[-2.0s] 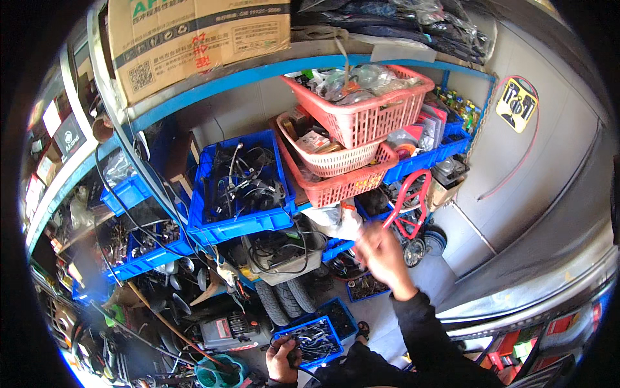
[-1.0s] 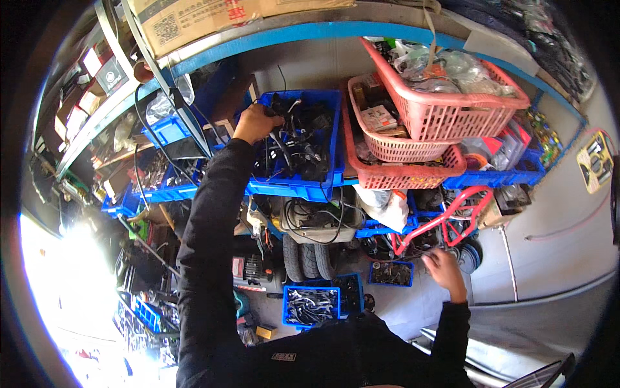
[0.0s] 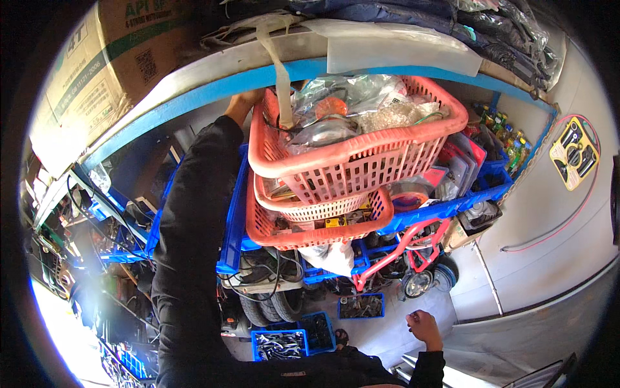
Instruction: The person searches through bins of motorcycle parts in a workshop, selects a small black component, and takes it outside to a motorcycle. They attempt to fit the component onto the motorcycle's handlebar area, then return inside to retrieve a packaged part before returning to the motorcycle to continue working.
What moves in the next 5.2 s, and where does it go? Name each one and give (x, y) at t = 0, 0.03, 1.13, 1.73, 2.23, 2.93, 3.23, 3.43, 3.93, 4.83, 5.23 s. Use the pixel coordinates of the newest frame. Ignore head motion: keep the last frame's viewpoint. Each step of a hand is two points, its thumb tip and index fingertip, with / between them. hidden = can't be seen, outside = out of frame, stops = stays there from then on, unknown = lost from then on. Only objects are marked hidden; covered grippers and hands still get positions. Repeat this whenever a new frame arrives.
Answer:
green plastic parts bag: hidden hidden (153, 248) (150, 381) outside hidden hidden hidden hidden hidden hidden
new black brake lever assembly with wire: hidden hidden hidden (161, 384) outside outside hidden hidden hidden hidden hidden
left hand: (281, 83)/(283, 76) (280, 83)/(282, 76) (149, 260)/(138, 260) outside/(152, 374) outside unknown
right hand: (406, 318)/(411, 320) (405, 317)/(410, 319) (338, 303)/(341, 295) (164, 361)/(169, 357) (138, 387)/outside outside outside outside unknown

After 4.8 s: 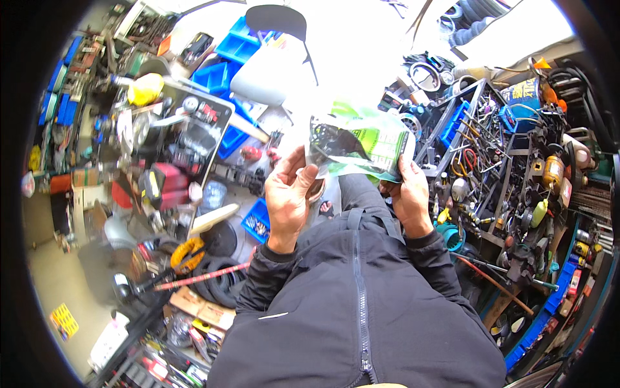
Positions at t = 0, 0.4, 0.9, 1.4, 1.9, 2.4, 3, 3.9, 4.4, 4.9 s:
green plastic parts bag: (358, 144) (370, 37) outside outside outside outside outside outside outside outside
new black brake lever assembly with wire: (334, 142) (345, 36) outside outside outside hidden hidden outside outside outside
left hand: (311, 167)/(308, 144) (328, 50)/(325, 40) outside outside outside outside outside outside outside outside
right hand: (404, 157)/(389, 156) (418, 43)/(408, 46) outside outside outside outside outside outside outside outside

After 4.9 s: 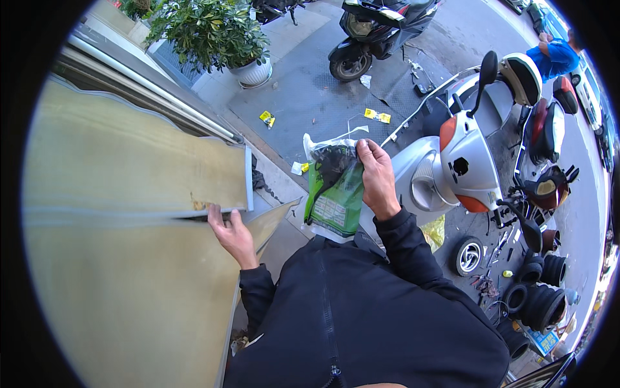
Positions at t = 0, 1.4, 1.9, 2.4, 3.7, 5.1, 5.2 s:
green plastic parts bag: (334, 189) (372, 45) (399, 36) (370, 42) hidden (358, 25) (358, 25)
new black brake lever assembly with wire: (333, 163) (376, 30) (407, 21) (425, 21) outside outside outside
left hand: (232, 210)/(214, 203) (379, 25)/(379, 26) (400, 22)/(401, 28) (370, 28)/(369, 31) outside outside outside
right hand: (361, 140)/(349, 145) (387, 31)/(384, 37) (415, 19)/(414, 19) (434, 15)/(429, 16) outside outside outside

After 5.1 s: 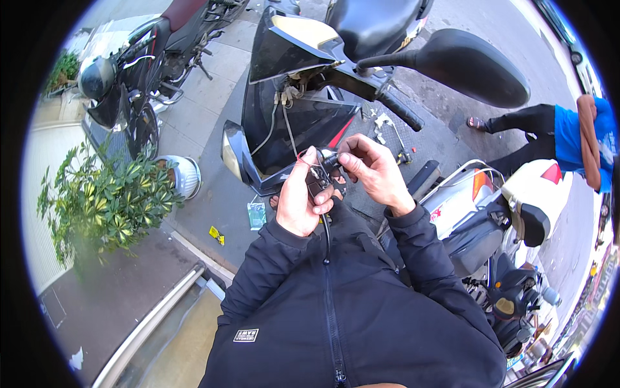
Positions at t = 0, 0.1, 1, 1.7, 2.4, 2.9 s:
new black brake lever assembly with wire: (321, 173) (318, 174) (337, 195) (329, 191) (338, 200) (332, 208)
left hand: (309, 153)/(328, 160) (307, 153)/(326, 158) (334, 187)/(339, 179) (318, 171)/(346, 166) (323, 168)/(354, 172) (320, 184)/(337, 183)
right hand: (341, 160)/(341, 154) (340, 159)/(339, 153) (397, 155)/(396, 144) (316, 196)/(324, 183) (362, 175)/(366, 178) (362, 179)/(367, 162)

